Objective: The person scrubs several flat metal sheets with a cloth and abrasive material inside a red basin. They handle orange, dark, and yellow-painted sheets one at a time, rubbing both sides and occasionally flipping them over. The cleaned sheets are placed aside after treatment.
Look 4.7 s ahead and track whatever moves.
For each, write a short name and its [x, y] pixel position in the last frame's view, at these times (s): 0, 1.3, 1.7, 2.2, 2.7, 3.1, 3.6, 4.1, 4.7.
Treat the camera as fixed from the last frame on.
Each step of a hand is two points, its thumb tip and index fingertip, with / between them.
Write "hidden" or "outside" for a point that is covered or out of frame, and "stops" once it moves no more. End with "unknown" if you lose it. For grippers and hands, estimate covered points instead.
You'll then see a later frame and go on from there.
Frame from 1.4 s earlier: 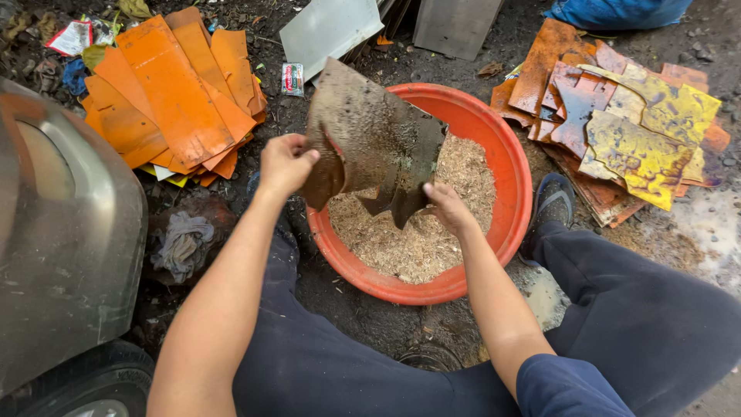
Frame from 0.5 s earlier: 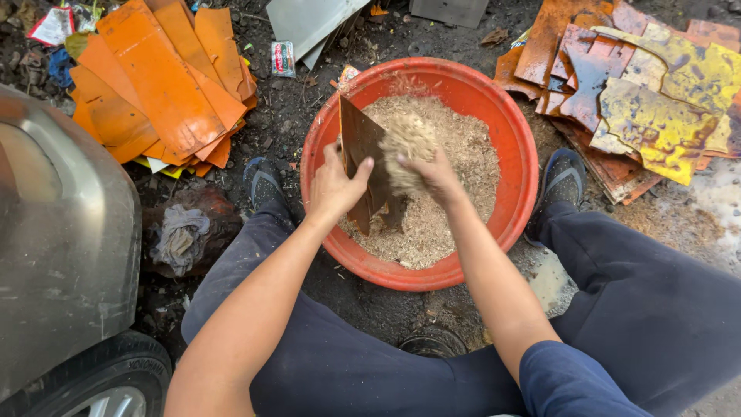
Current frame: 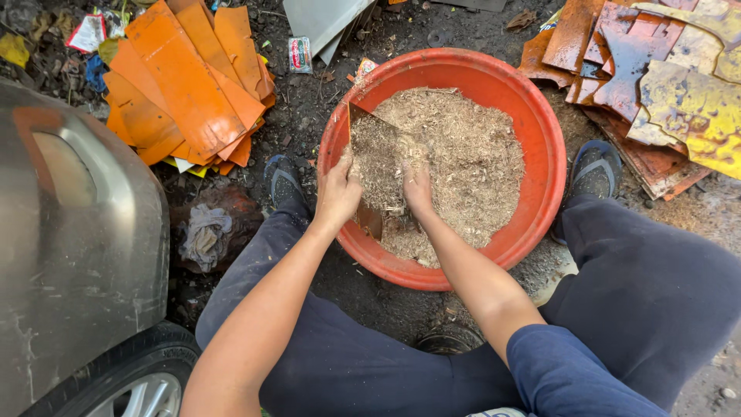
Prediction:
jagged metal sheet with one orange side and one dark side: [374, 166] [369, 166] [379, 177] [376, 150] [369, 162] [374, 162] [379, 148] [379, 153] [377, 155]
left hand: [351, 173]/[356, 154] [351, 178]/[352, 164] [368, 173]/[369, 147] [361, 174]/[361, 165] [346, 167]/[345, 161] [350, 164]/[347, 150] [367, 175]/[371, 165] [368, 171]/[371, 157] [360, 169]/[362, 153]
right hand: [405, 162]/[409, 152] [403, 161]/[409, 146] [384, 131]/[384, 111] [390, 182]/[392, 167] [425, 219]/[427, 208] [437, 197]/[439, 187] [392, 185]/[393, 170] [384, 186]/[387, 173] [382, 185]/[383, 187]

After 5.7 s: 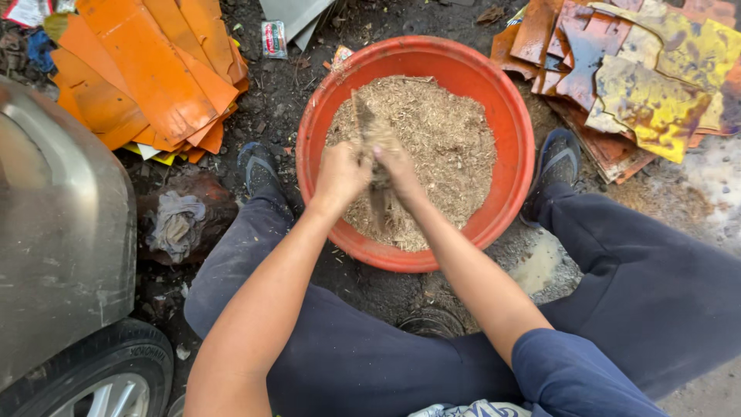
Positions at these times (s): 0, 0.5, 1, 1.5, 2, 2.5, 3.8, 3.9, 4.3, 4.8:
jagged metal sheet with one orange side and one dark side: [374, 162] [370, 156] [369, 154] [373, 162] [376, 169] [375, 155] [369, 152] [365, 156] [383, 173] [393, 176]
left hand: [369, 151]/[365, 152] [353, 159]/[349, 162] [355, 157]/[351, 156] [363, 157]/[357, 161] [369, 157]/[367, 156] [372, 164]/[367, 158] [350, 146]/[345, 146] [345, 147]/[344, 139] [370, 157]/[347, 112] [366, 157]/[381, 148]
right hand: [380, 146]/[378, 133] [395, 187]/[402, 169] [412, 183]/[407, 163] [407, 233]/[407, 205] [371, 114]/[373, 102] [367, 86]/[364, 70] [416, 227]/[415, 205] [418, 208]/[419, 198] [378, 141]/[373, 129] [451, 198]/[462, 181]

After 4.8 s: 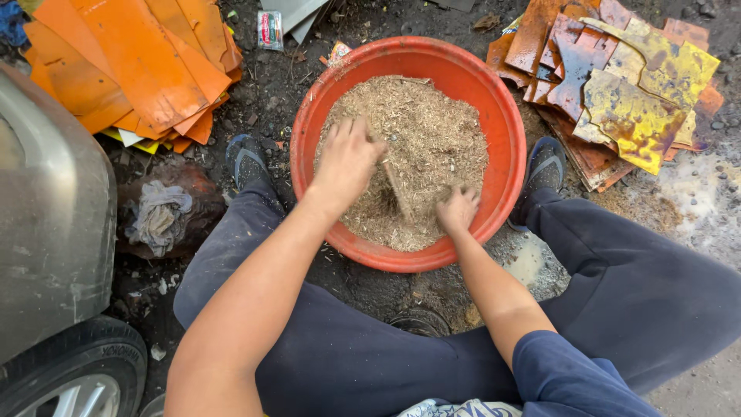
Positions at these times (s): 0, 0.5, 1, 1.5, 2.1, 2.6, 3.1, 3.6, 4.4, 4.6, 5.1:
jagged metal sheet with one orange side and one dark side: [390, 176] [401, 111] [377, 135] [370, 118] [382, 145] [380, 153] [370, 129] [370, 132] [363, 135] [363, 135] [366, 141]
left hand: [365, 156]/[380, 147] [373, 124]/[360, 113] [374, 138]/[375, 131] [361, 148]/[361, 124] [380, 144]/[377, 134] [383, 152]/[383, 138] [366, 145]/[359, 126] [364, 147]/[357, 125] [369, 142]/[354, 134] [360, 140]/[350, 137] [365, 155]/[365, 159]
right hand: [438, 201]/[449, 185] [435, 202]/[441, 190] [377, 127]/[379, 108] [377, 145]/[380, 122] [381, 73]/[377, 64] [378, 85]/[377, 70] [380, 153]/[377, 145] [386, 158]/[393, 149] [406, 210]/[416, 190] [412, 191]/[419, 186] [397, 137]/[407, 116]

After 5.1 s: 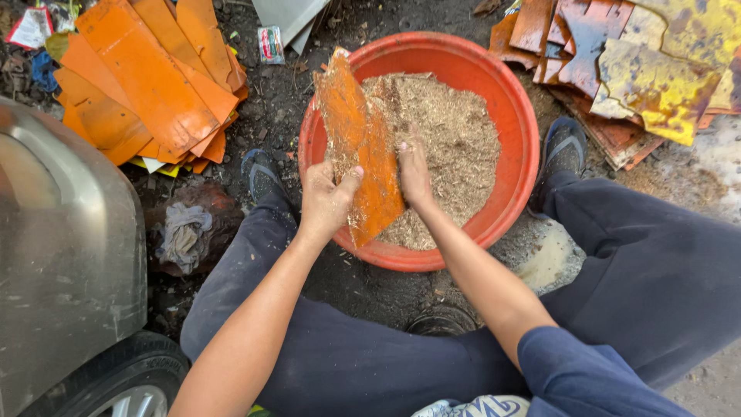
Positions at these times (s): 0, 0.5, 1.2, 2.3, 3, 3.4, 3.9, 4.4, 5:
jagged metal sheet with one orange side and one dark side: [360, 151] [371, 147] [365, 146] [312, 130] [303, 103] [309, 126] [334, 128] stops
left hand: [359, 164]/[361, 168] [373, 181]/[356, 198] [365, 177]/[363, 186] [301, 141]/[305, 135] [263, 115]/[253, 109] [286, 131]/[288, 128] [321, 140]/[328, 140] [302, 138]/[309, 137] [305, 133]/[314, 125]
right hand: [397, 141]/[408, 118] [405, 100]/[413, 77] [400, 132]/[404, 114] [376, 159]/[382, 148] [399, 238]/[419, 209] [420, 160]/[413, 162] [403, 132]/[400, 149] [430, 175]/[448, 170] [434, 145]/[425, 142]

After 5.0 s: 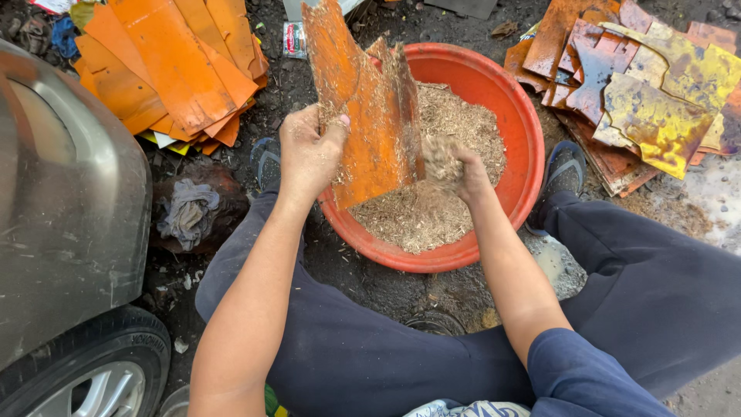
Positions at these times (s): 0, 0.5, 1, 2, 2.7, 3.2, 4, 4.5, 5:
jagged metal sheet with one orange side and one dark side: [370, 114] [412, 132] [382, 113] [391, 118] [378, 118] [366, 122] [406, 141] [395, 144] [364, 139]
left hand: [342, 117]/[350, 111] [403, 155]/[406, 151] [361, 125]/[364, 111] [388, 137]/[387, 147] [374, 130]/[374, 133] [343, 113]/[347, 109] [395, 156]/[390, 169] [375, 148]/[376, 158] [356, 135]/[354, 138]
right hand: [450, 149]/[440, 146] [455, 119]/[452, 144] [432, 219]/[443, 205] [404, 125]/[402, 110] [381, 161]/[378, 130] [412, 231]/[432, 206] [427, 113]/[432, 113] [441, 141]/[449, 140] [430, 179]/[424, 176]

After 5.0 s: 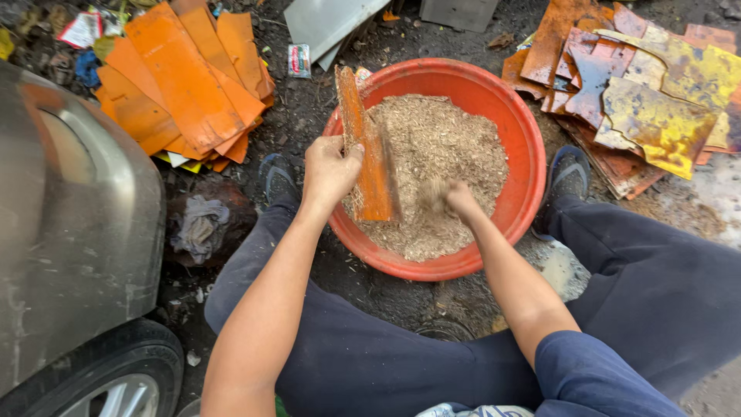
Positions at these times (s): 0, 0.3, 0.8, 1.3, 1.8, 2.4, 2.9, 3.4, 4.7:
jagged metal sheet with one orange side and one dark side: [367, 151] [381, 169] [453, 141] [419, 136] [385, 135] [384, 148] [392, 136] [395, 133] [387, 129]
left hand: [360, 147]/[358, 150] [386, 147]/[380, 165] [395, 179]/[373, 173] [370, 144]/[372, 144] [364, 141]/[354, 145] [370, 148]/[356, 157] [385, 155]/[371, 167] [384, 155]/[372, 168] [366, 140]/[365, 140]
right hand: [434, 190]/[428, 187] [388, 158]/[373, 157] [497, 127]/[502, 129] [498, 132]/[493, 159] [425, 231]/[435, 223] [417, 234]/[410, 216] [403, 143]/[412, 120] [413, 133]/[424, 120] [380, 136]/[381, 113]

